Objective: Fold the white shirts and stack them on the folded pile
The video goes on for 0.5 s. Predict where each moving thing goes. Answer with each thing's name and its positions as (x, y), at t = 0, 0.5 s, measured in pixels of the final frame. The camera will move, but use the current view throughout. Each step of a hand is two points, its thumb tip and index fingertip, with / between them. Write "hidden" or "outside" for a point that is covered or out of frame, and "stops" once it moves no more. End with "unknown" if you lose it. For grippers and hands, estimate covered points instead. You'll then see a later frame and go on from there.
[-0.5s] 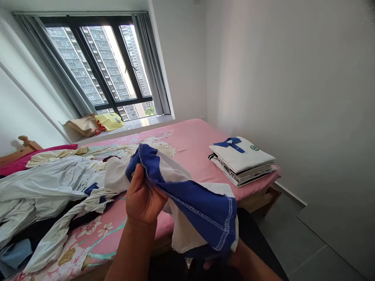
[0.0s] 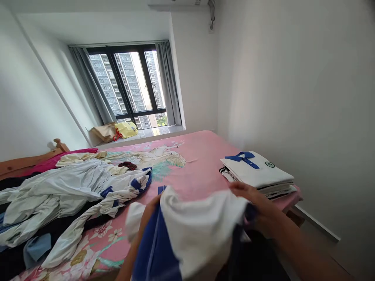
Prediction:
white polo shirt with blue collar and side panels: (190, 230) (185, 206)
right hand: (238, 190)/(237, 188) (233, 198)/(231, 197)

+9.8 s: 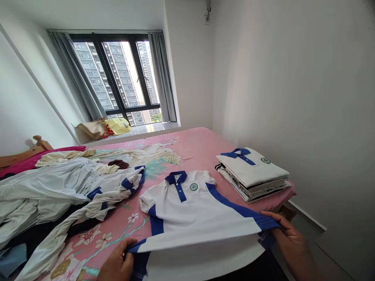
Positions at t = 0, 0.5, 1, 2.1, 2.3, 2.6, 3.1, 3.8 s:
white polo shirt with blue collar and side panels: (193, 219) (195, 219) (195, 220) (187, 215) (185, 214) (180, 133) (172, 215) (176, 212)

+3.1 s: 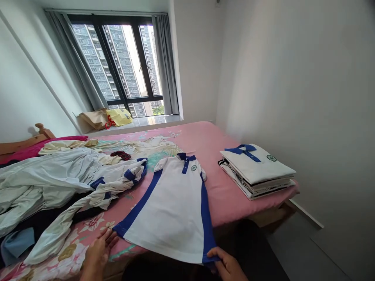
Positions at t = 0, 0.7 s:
left hand: (111, 232)/(108, 228) (210, 248)/(220, 251)
right hand: (213, 260)/(207, 259) (224, 261)/(214, 253)

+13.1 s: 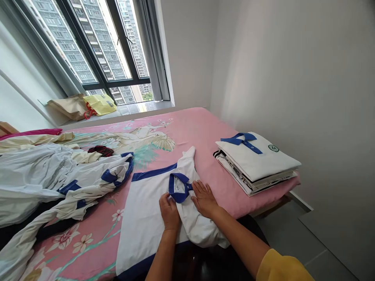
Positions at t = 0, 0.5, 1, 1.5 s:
left hand: (167, 198)/(167, 194) (183, 196)/(181, 191) (181, 194)/(182, 192) (174, 191)/(170, 191)

